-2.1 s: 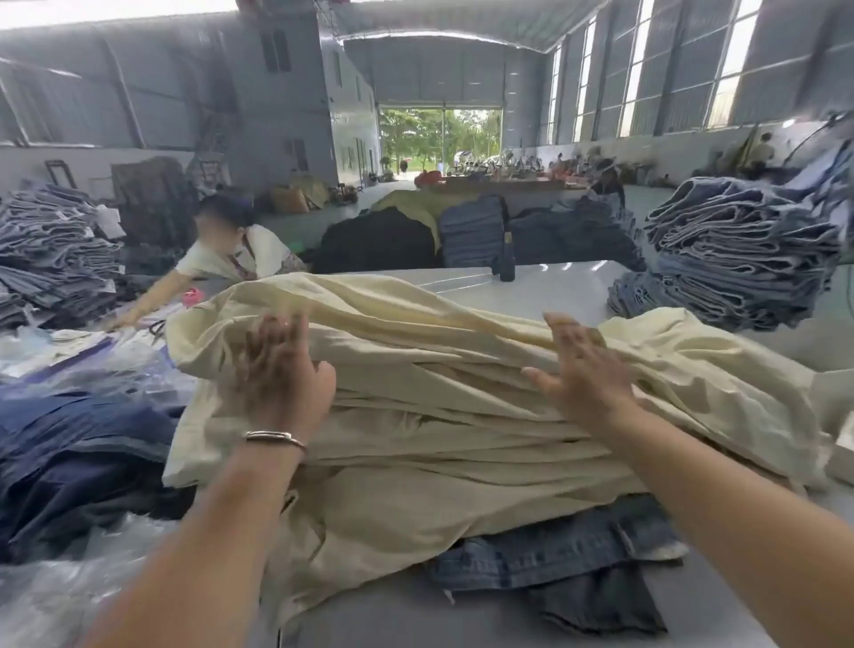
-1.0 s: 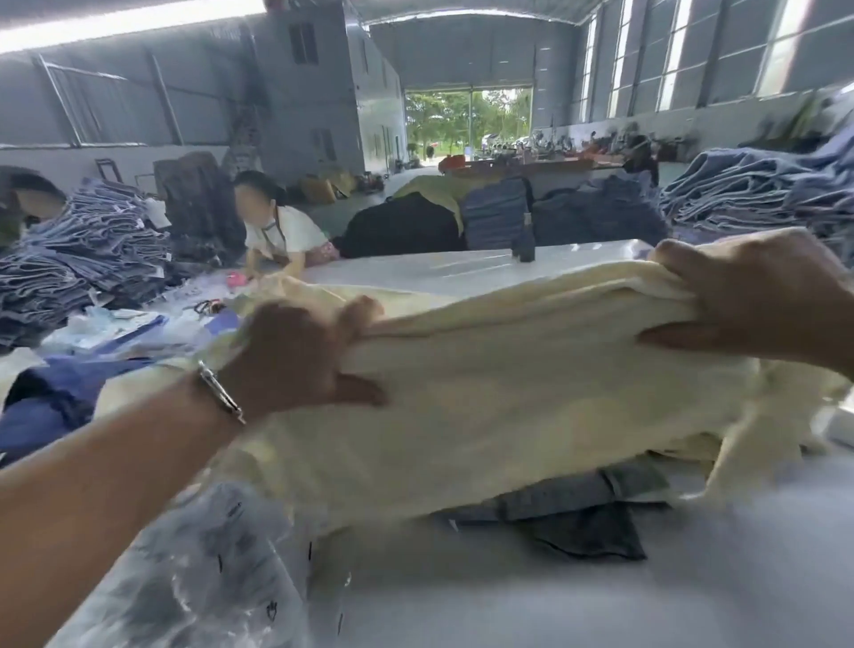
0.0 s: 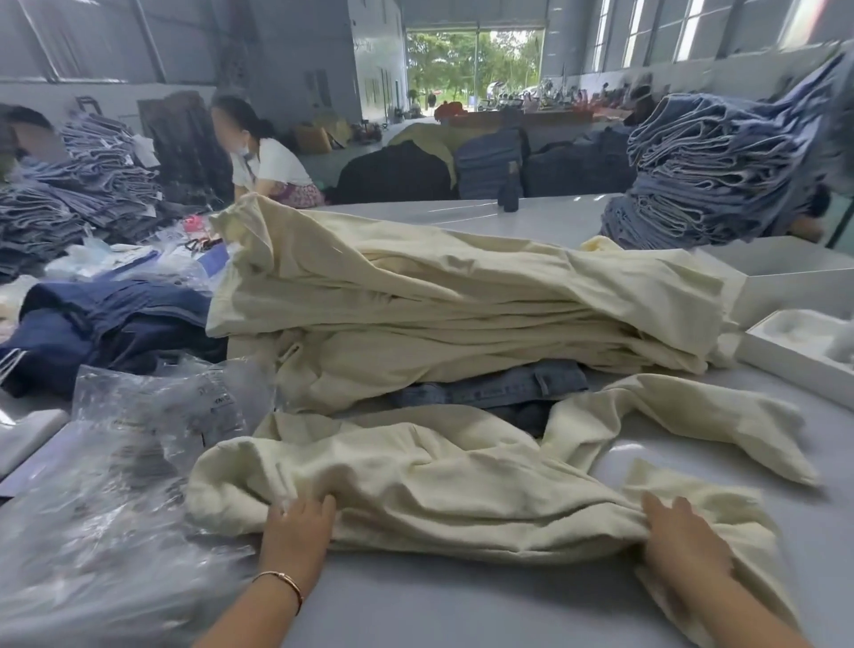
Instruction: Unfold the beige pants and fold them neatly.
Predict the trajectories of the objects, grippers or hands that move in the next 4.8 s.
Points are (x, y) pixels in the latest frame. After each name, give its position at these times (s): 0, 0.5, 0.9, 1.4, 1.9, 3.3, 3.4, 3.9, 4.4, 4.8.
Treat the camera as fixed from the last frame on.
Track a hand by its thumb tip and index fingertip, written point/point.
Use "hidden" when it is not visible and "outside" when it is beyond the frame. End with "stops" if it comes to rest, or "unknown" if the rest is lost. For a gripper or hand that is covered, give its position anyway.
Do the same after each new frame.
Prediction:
beige pants: (467, 492) (531, 506) (520, 504) (469, 383) (494, 513) (437, 495) (433, 488) (433, 466) (447, 479) (453, 501)
left hand: (294, 560)/(309, 544) (367, 550)/(372, 538) (328, 551)/(325, 484) (236, 335)/(252, 317) (294, 568)/(292, 562) (258, 624)/(249, 631) (247, 631)/(239, 647) (232, 542)/(196, 568) (195, 542)/(180, 514) (203, 516)/(191, 538)
right hand: (635, 539)/(623, 497) (703, 506)/(688, 470) (453, 547)/(453, 445) (503, 310)/(493, 300) (400, 570)/(406, 466) (331, 497)/(343, 449) (329, 472)/(344, 459) (332, 396)/(341, 358) (354, 495)/(357, 467) (381, 499)/(395, 465)

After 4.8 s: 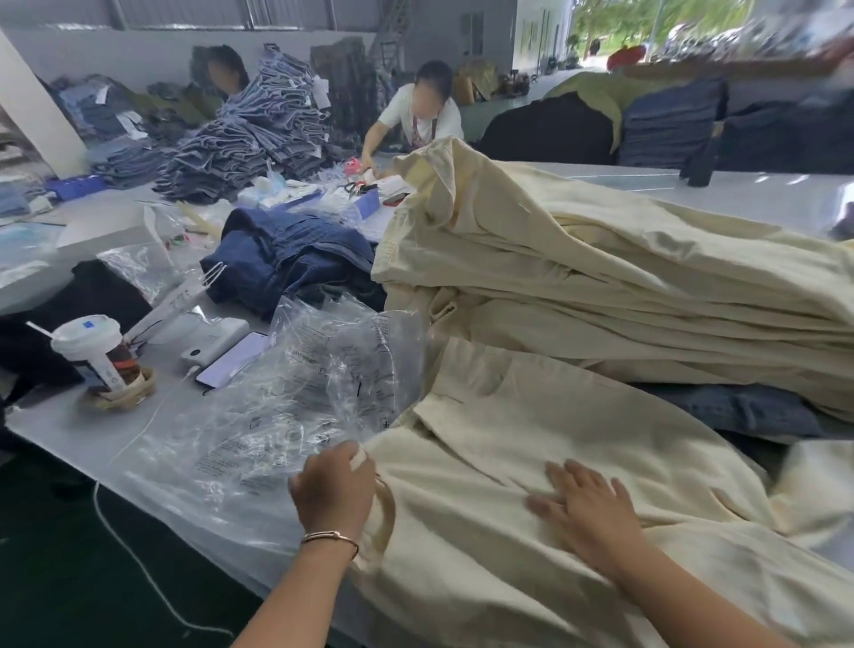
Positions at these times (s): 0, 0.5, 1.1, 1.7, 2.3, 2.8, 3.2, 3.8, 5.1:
beige pants: (627, 528) (665, 545) (656, 513) (733, 521) (728, 535) (781, 579) (716, 565) (700, 561) (737, 534)
left hand: (364, 457)/(355, 476) (580, 530)/(587, 514) outside/(809, 631) outside outside outside (840, 614)/(813, 557) (827, 553)/(796, 516) outside
right hand: (532, 494)/(546, 459) (732, 543)/(736, 510) outside outside outside outside outside outside outside

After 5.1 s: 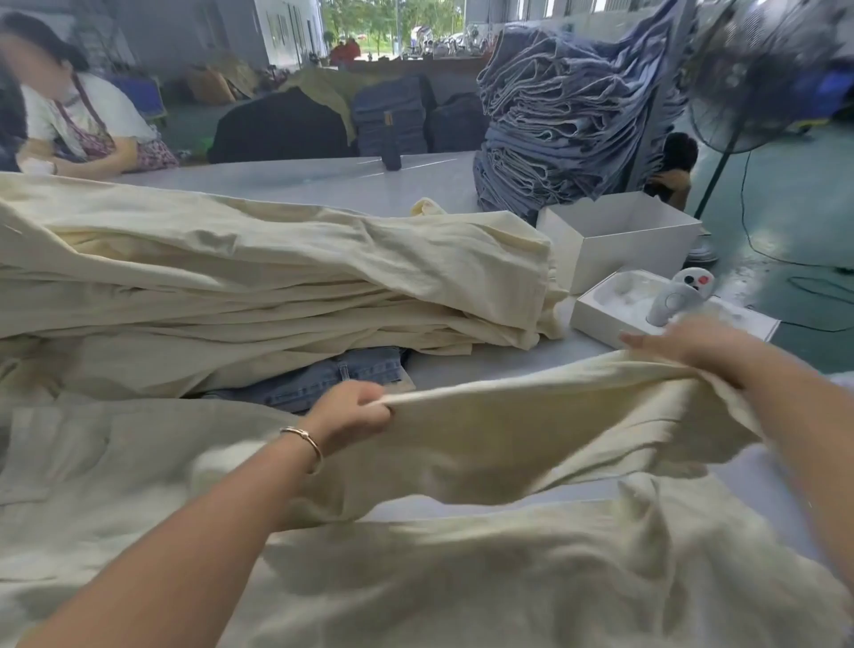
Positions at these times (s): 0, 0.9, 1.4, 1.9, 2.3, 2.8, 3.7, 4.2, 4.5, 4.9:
beige pants: (327, 501) (377, 485) (377, 489) (344, 521) (341, 533) (287, 520) (210, 501) (289, 589) (290, 577) (269, 581)
left hand: (387, 415)/(383, 423) (435, 495)/(433, 489) (407, 460)/(402, 456) (346, 484)/(330, 448) (168, 513)/(169, 479) (69, 450)/(72, 410) outside outside outside outside
right hand: (622, 335)/(662, 351) (623, 403)/(614, 392) (522, 433)/(517, 398) (562, 462)/(594, 418) (371, 464)/(368, 427) (267, 425)/(275, 401) (294, 360)/(294, 354) outside/(252, 645) outside/(244, 638) outside/(260, 589)

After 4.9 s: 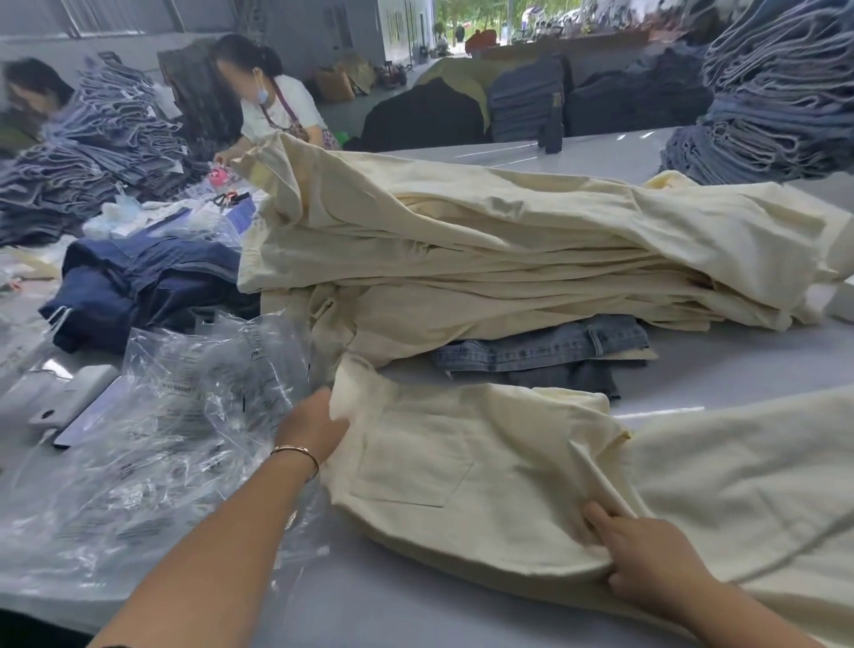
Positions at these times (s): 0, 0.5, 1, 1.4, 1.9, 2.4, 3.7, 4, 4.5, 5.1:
beige pants: (600, 494) (566, 454) (575, 455) (622, 463) (679, 447) (717, 437) (645, 461) (652, 465) (690, 461) (699, 474)
left hand: (343, 415)/(330, 410) (281, 418)/(259, 392) (645, 477)/(640, 456) (749, 471)/(737, 432) (770, 366)/(754, 369) (797, 474)/(843, 443) (596, 518)/(630, 466) (587, 514)/(624, 483) (663, 472)/(653, 486) (691, 446)/(670, 457)
right hand: (606, 562)/(575, 502) (590, 563)/(585, 497) (659, 503)/(672, 464) outside (850, 469)/(849, 425) outside outside outside outside outside

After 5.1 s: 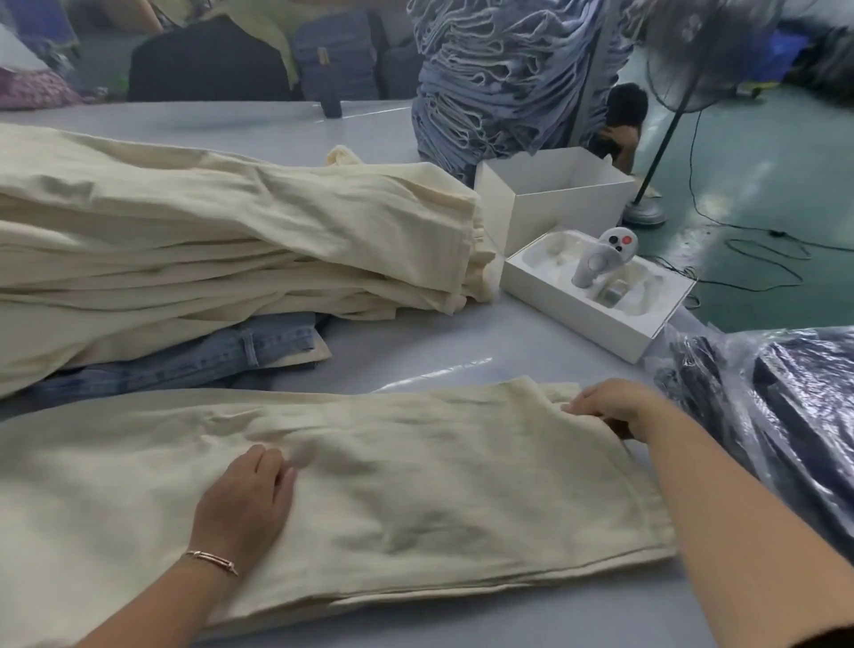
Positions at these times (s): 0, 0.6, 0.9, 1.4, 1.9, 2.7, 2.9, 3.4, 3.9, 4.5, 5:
beige pants: (294, 501) (257, 511) (250, 514) (58, 563) (101, 528) (33, 546) (63, 540) (48, 538) (73, 538) (113, 531) (73, 537)
left hand: (289, 470)/(276, 484) (316, 494)/(311, 440) (311, 491)/(309, 443) (150, 429)/(199, 446) (228, 537)/(226, 518) (129, 444)/(108, 449) (130, 510)/(134, 517) (108, 495)/(105, 513) (107, 519)/(115, 511) (103, 505)/(103, 507) (92, 479)/(82, 493)
right hand: (564, 415)/(581, 417) (573, 445)/(602, 447) (596, 430)/(607, 429) (147, 403)/(168, 396) (425, 453)/(429, 478) (382, 549)/(369, 491) (400, 589)/(378, 503) (316, 584)/(340, 536) (332, 418)/(325, 410) (342, 417)/(359, 395) (246, 515)/(294, 440)

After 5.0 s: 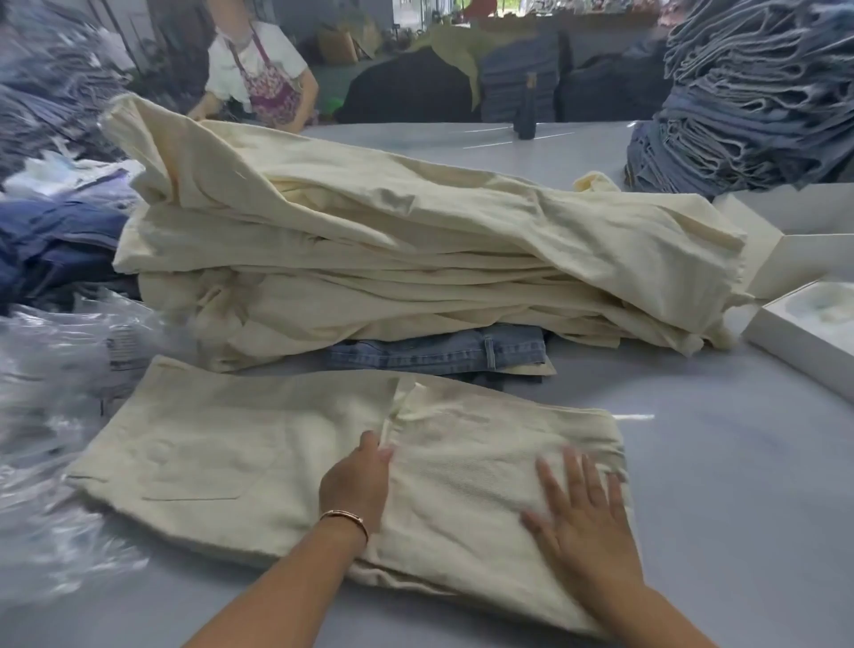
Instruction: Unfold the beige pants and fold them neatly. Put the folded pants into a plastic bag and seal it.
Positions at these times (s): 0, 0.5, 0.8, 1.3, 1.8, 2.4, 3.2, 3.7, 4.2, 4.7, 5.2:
beige pants: (374, 481) (355, 483) (374, 475) (357, 486) (422, 490) (488, 516) (378, 516) (392, 508) (392, 508) (392, 508) (371, 502)
clear plastic bag: (53, 441) (53, 441) (53, 441) (53, 441) (53, 441) (53, 441) (53, 441) (53, 441) (100, 477) (105, 496) (155, 471)
left hand: (386, 438)/(374, 447) (334, 436)/(325, 443) (141, 451)/(94, 444) (151, 412)/(131, 418) (506, 520)/(509, 495) (405, 463)/(391, 419) (232, 453)/(225, 473) outside outside (187, 460)/(187, 451) (43, 378)/(61, 387)
right hand: (536, 512)/(545, 450) (384, 466)/(407, 414) (374, 473)/(385, 431) (374, 472)/(387, 430) (497, 440)/(488, 432) (550, 484)/(581, 413) (356, 517)/(388, 500) (342, 494)/(361, 460) (227, 466)/(244, 416) (169, 426)/(161, 459) (288, 404)/(301, 406)

